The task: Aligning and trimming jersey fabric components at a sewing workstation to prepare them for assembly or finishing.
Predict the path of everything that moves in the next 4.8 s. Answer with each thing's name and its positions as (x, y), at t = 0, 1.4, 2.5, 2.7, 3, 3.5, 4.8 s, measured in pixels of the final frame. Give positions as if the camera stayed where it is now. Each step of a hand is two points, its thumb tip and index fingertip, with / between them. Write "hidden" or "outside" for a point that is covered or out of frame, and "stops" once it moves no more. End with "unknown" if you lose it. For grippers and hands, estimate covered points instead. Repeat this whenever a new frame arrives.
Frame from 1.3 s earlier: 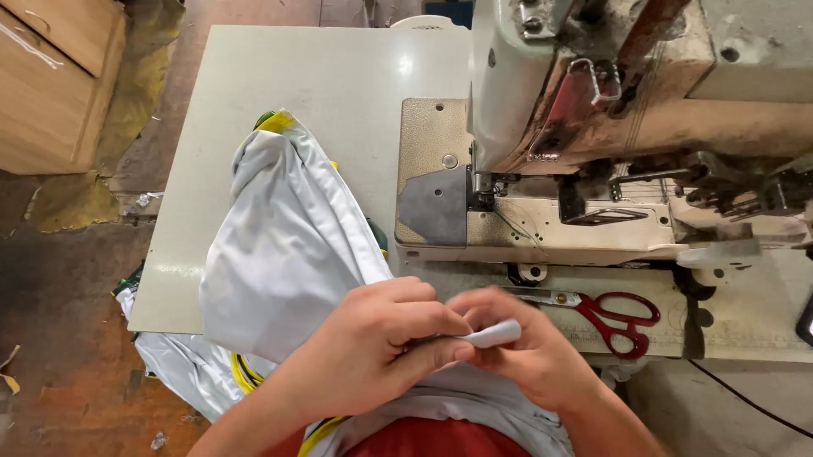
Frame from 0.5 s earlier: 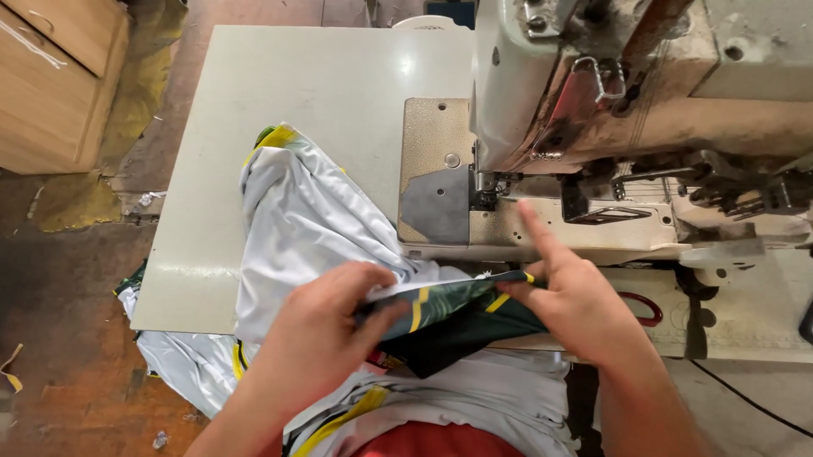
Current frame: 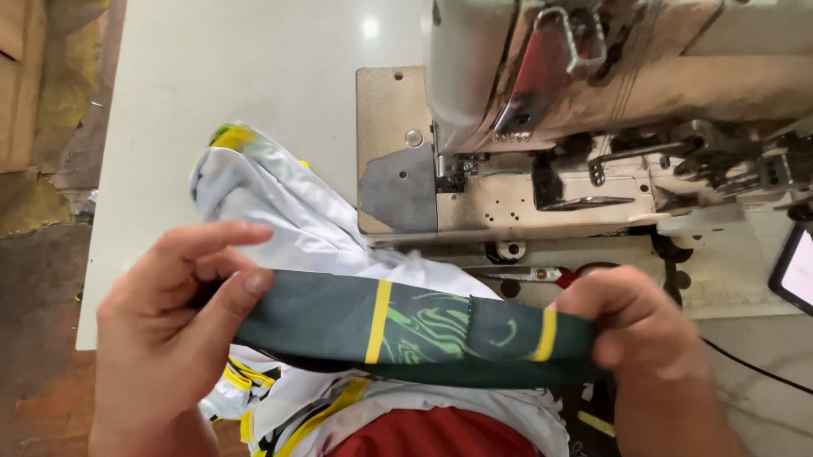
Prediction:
green and white jersey with yellow trim: (343, 286) (335, 279) (391, 264) (393, 262) (394, 260) (398, 240) (313, 225)
left hand: (258, 274)/(257, 237) (326, 137)/(317, 146) (427, 115)/(432, 113) (435, 111)/(440, 110) (444, 107)/(450, 94) (431, 77)/(418, 77) unknown
right hand: (608, 356)/(571, 334) (446, 330)/(444, 313) (482, 297)/(494, 269) (505, 298)/(484, 296) (504, 289)/(487, 292) (497, 248)/(480, 259) (454, 241)/(449, 197)

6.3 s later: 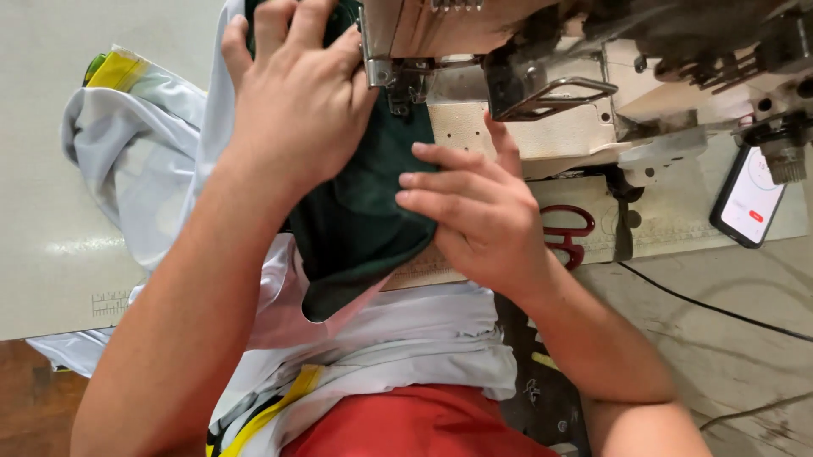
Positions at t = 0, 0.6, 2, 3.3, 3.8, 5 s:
green and white jersey with yellow trim: (330, 209) (312, 152) (245, 176) (272, 155) (257, 211) (328, 202)
left hand: (366, 73)/(367, 48) (375, 290)/(356, 275) (381, 255)/(393, 229) (298, 290)/(293, 284) outside/(397, 452) (338, 116)/(339, 64)
right hand: (441, 196)/(400, 207) (428, 178)/(406, 188) (454, 317)/(418, 324) (424, 201)/(405, 200) (434, 274)/(389, 294) (429, 192)/(400, 198)

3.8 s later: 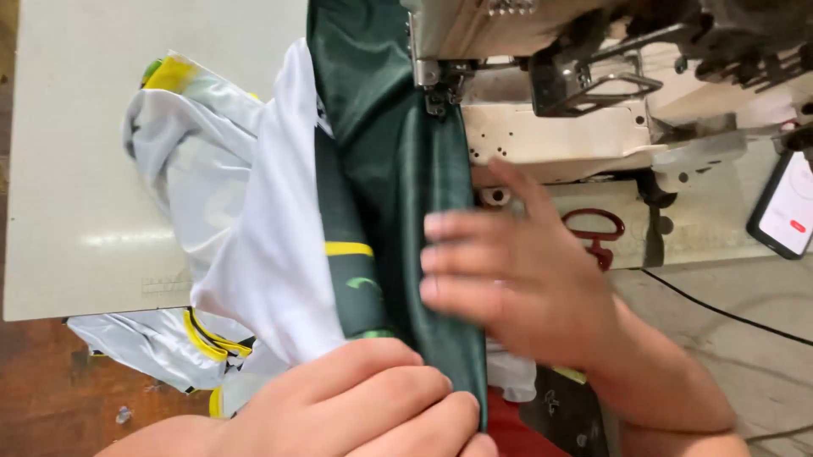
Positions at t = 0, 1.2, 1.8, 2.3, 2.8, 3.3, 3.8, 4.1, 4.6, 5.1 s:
green and white jersey with yellow trim: (311, 190) (367, 191) (266, 171) (279, 171) (298, 160) (320, 151) (281, 170) (385, 197) (317, 171) (304, 217)
left hand: (481, 426)/(436, 421) (381, 109)/(384, 60) (208, 154)/(189, 116) (272, 163)/(186, 63) (302, 286)/(313, 301) (420, 245)/(434, 238) (408, 116)/(407, 76) (408, 86)/(399, 55) (238, 152)/(264, 130) outside/(430, 452)
right hand: (470, 259)/(426, 277) (463, 184)/(436, 188) (434, 188)/(437, 179) (425, 192)/(436, 180) (436, 197)/(425, 182) (491, 319)/(462, 320) (472, 253)/(450, 262) (470, 210)/(450, 224) (438, 213)/(449, 199) (468, 295)/(433, 298)

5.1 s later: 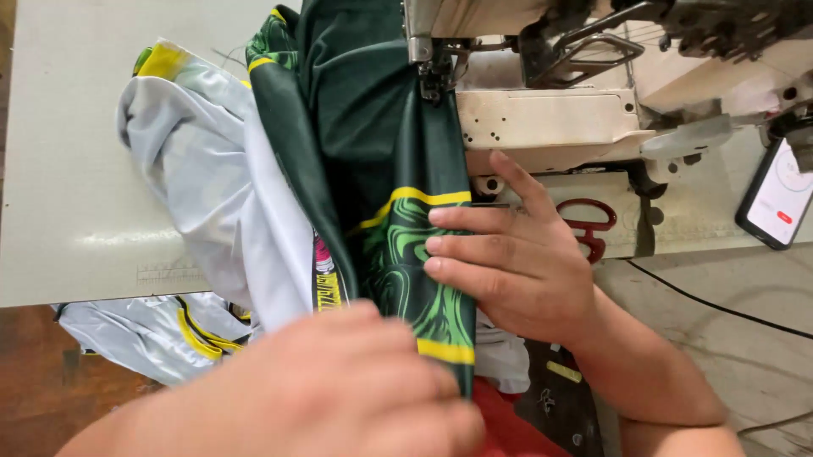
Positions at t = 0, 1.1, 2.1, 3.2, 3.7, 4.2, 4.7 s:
green and white jersey with yellow trim: (305, 184) (309, 141) (296, 153) (352, 185) (287, 127) (281, 131) (271, 123)
left hand: (468, 418)/(428, 407) (436, 220)/(400, 228) (448, 333)/(384, 328) (397, 72)/(390, 74) unknown
right hand: (465, 266)/(430, 272) (461, 167)/(433, 162) (433, 229)/(406, 215) (466, 173)/(437, 179) (447, 151)/(428, 162) (451, 156)/(427, 162) (451, 166)/(432, 159)

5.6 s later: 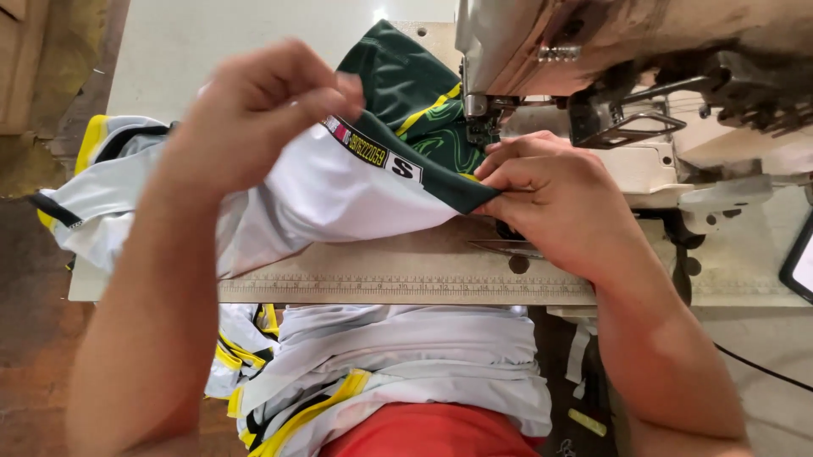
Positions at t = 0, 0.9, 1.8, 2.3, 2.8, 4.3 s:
green and white jersey with yellow trim: (311, 178) (323, 196) (334, 174) (343, 155) (381, 144) (336, 178)
left hand: (347, 105)/(339, 107) (479, 397)/(455, 388) (455, 127)/(451, 102) (387, 244)/(384, 242) (415, 241)/(394, 236) (434, 295)/(408, 281)
right hand: (486, 203)/(476, 201) (493, 253)/(465, 238) (508, 231)/(481, 238) (492, 206)/(485, 207) (480, 212)/(476, 199) (487, 222)/(474, 223)

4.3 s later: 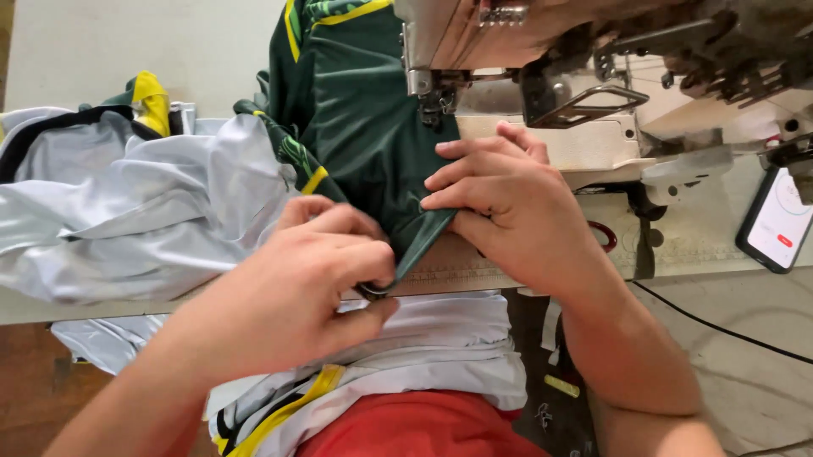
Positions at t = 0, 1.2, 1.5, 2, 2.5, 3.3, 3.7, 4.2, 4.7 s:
green and white jersey with yellow trim: (267, 171) (275, 181) (234, 187) (313, 165) (288, 166) (300, 165) (280, 176) (312, 160) (289, 206)
left hand: (388, 293)/(358, 280) (407, 141)/(408, 91) (358, 83)/(347, 35) (171, 141)/(135, 103) (276, 246)/(273, 241) (420, 206)/(418, 182) (406, 144)/(404, 99) (444, 285)/(398, 270) (425, 440)/(345, 442)
right hand: (442, 210)/(428, 212) (467, 260)/(437, 265) (468, 216)/(436, 225) (450, 212)/(432, 221) (431, 221)/(434, 223) (477, 309)/(443, 316) (462, 263)/(439, 271) (463, 209)/(434, 219) (451, 286)/(412, 288)

